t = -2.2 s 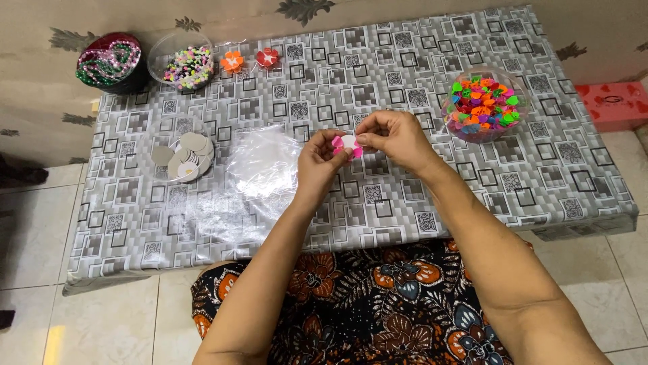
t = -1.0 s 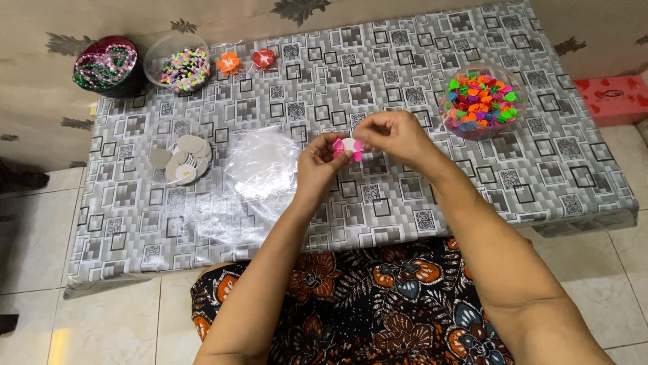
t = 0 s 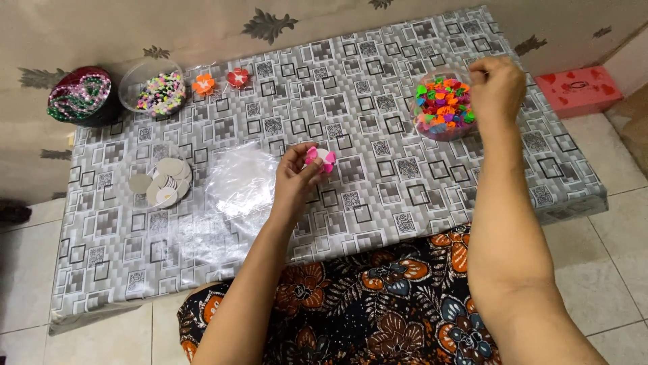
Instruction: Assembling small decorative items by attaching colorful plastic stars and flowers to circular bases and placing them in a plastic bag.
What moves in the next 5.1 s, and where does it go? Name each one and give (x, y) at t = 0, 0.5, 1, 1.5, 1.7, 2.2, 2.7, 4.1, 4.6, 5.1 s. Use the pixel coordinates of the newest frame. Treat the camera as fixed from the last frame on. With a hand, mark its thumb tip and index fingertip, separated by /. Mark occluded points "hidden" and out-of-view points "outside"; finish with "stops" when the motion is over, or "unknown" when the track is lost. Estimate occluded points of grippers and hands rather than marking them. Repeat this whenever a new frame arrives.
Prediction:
small pink plastic flower clip: hidden hidden hidden hidden hidden hidden (443, 81) (318, 153) stops
left hand: (320, 160)/(315, 148) (324, 162)/(323, 151) (326, 160)/(325, 151) (327, 161)/(326, 152) (327, 162)/(326, 153) (326, 164)/(326, 155) (314, 159)/(323, 146) (325, 161)/(319, 146) stops
right hand: (475, 73)/(470, 69) (479, 91)/(458, 85) (479, 95)/(470, 93) (477, 94)/(468, 92) (477, 95)/(468, 94) (468, 99)/(464, 97) (446, 60)/(442, 57) (326, 158)/(324, 138) (329, 152)/(328, 155) (328, 158)/(328, 159)

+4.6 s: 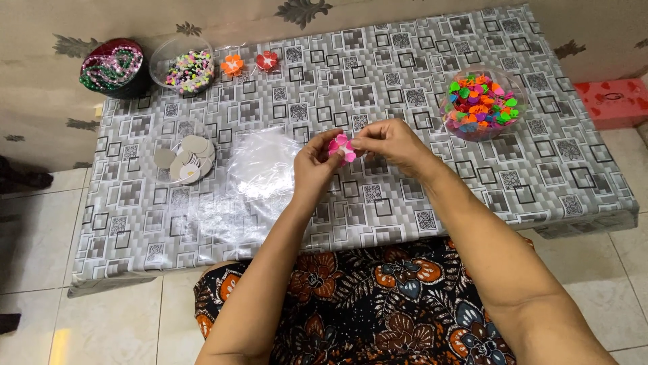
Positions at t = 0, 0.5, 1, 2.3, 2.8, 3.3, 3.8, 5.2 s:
left hand: (345, 151)/(341, 129) (346, 153)/(344, 133) (346, 155)/(344, 131) (346, 153)/(335, 128) (346, 153)/(335, 124) (349, 147)/(329, 120) stops
right hand: (354, 143)/(353, 146) (354, 148)/(354, 149) (353, 139)/(350, 140) (348, 143)/(348, 142) (349, 131)/(348, 135) (351, 131)/(350, 122) (350, 136)/(348, 136) (349, 140)/(348, 136)

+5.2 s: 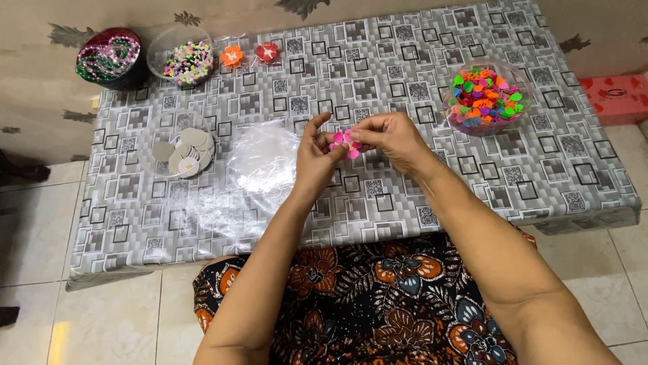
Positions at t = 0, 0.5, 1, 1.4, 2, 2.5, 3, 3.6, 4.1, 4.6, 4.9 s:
white round card with pink flower clips: (346, 144) (344, 136) (350, 145) (350, 145) (343, 136) (350, 149) (350, 148) (367, 147) stops
small clear plastic bag: hidden hidden hidden hidden hidden hidden hidden hidden (271, 149) (301, 159) (337, 155)
left hand: (348, 148)/(328, 115) (346, 143)/(320, 106) (350, 149)/(335, 116) (350, 150)/(337, 116) (347, 141)/(324, 111) (351, 152)/(338, 114) (351, 151)/(337, 115) (275, 134)/(266, 119) (256, 152)/(247, 134) (301, 139)/(294, 130) (335, 141)/(326, 131)
right hand: (350, 134)/(348, 130) (347, 134)/(347, 124) (349, 134)/(348, 127) (350, 133)/(348, 127) (349, 133)/(351, 124) (350, 139)/(347, 131) (350, 140)/(347, 129) (370, 141)/(367, 128) (373, 134)/(374, 129) (356, 116)/(351, 111) (352, 133)/(354, 135)

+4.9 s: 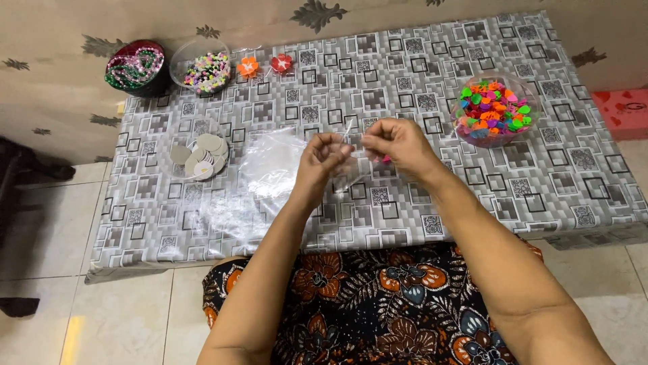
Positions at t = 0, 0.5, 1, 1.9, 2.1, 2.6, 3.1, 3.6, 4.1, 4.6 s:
small clear plastic bag: (349, 162) (350, 158) (359, 165) (364, 166) (363, 167) (363, 176) (359, 177) (350, 174) stops
left hand: (348, 148)/(339, 139) (335, 142)/(339, 136) (346, 160)/(342, 138) (350, 154)/(347, 133) (350, 153)/(351, 144) (350, 150)/(351, 154) (351, 149)/(353, 155) (340, 151)/(346, 149) (343, 155)/(348, 154) (345, 155)/(351, 156)
right hand: (364, 141)/(366, 142) (365, 137)/(363, 132) (362, 141)/(364, 157) (361, 149)/(366, 157) (361, 149)/(362, 159) (366, 155)/(354, 140) (366, 167)/(364, 170) (390, 123)/(379, 113) (379, 157)/(382, 145) (378, 165)/(380, 148)

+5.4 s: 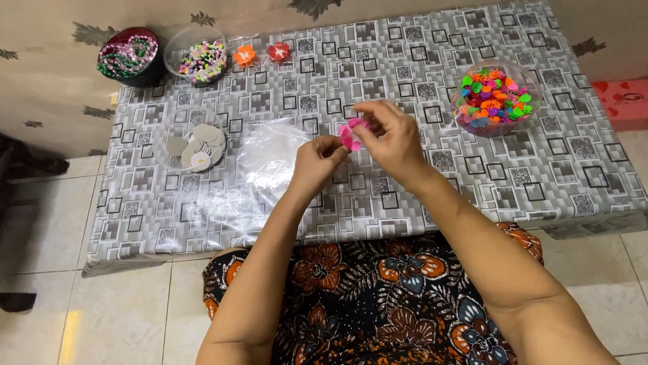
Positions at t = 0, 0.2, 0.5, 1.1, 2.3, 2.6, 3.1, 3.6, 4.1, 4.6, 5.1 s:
white round card with pink flower clips: (353, 134) (355, 142) (360, 159) (357, 158) (352, 142) (353, 144) (356, 142) (355, 148) (355, 144) (353, 149) (354, 152)
small clear plastic bag: (355, 166) (354, 168) (357, 171) (357, 165) (352, 150) (353, 147) (355, 139) (355, 146) (355, 143) (353, 145) (354, 149)
left hand: (349, 151)/(352, 149) (347, 151)/(350, 147) (355, 160)/(359, 155) (350, 142)/(351, 132) (356, 136)/(344, 113) (352, 130)/(345, 121) (336, 119)/(338, 113) (354, 135)/(348, 122) (347, 127)/(344, 118) (328, 126)/(337, 119) (351, 135)/(345, 121)
right hand: (356, 128)/(354, 110) (356, 137)/(350, 129) (360, 148)/(353, 150) (362, 156)/(361, 146) (355, 133)/(359, 125) (358, 125)/(360, 126) (361, 112)/(361, 115) (350, 132)/(352, 123) (361, 120)/(359, 122) (365, 123)/(360, 122) (356, 134)/(357, 128)

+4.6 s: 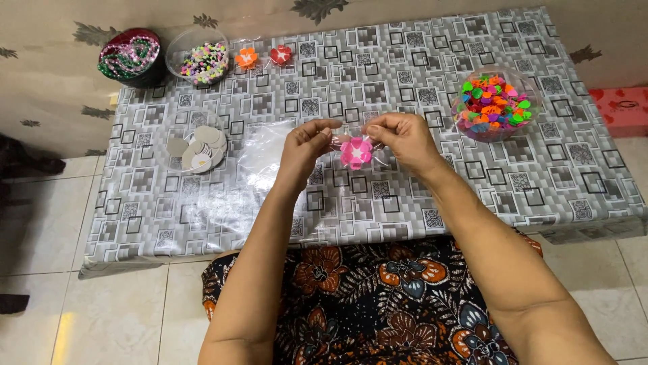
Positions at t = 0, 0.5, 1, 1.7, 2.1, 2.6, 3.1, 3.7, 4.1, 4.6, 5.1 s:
white round card with pink flower clips: (355, 152) (356, 155) (357, 152) (361, 132) (337, 76) (330, 70) (319, 64) (314, 54) stops
small clear plastic bag: (355, 148) (356, 152) (358, 149) (361, 128) (338, 72) (331, 66) (320, 59) (313, 51) stops
left hand: (331, 129)/(339, 122) (354, 139)/(347, 124) (345, 129)/(347, 124) (314, 124)/(324, 117) (367, 166)/(367, 157) (371, 180)/(369, 167) (367, 183)/(370, 171) stops
right hand: (367, 127)/(362, 126) (358, 137)/(359, 132) (366, 124)/(361, 133) (377, 103)/(376, 102) (349, 50)/(349, 53) (352, 48)/(352, 39) (328, 76)/(319, 69) (323, 68)/(313, 59) (327, 67)/(315, 51) (330, 71)/(318, 60) (346, 88)/(340, 78)

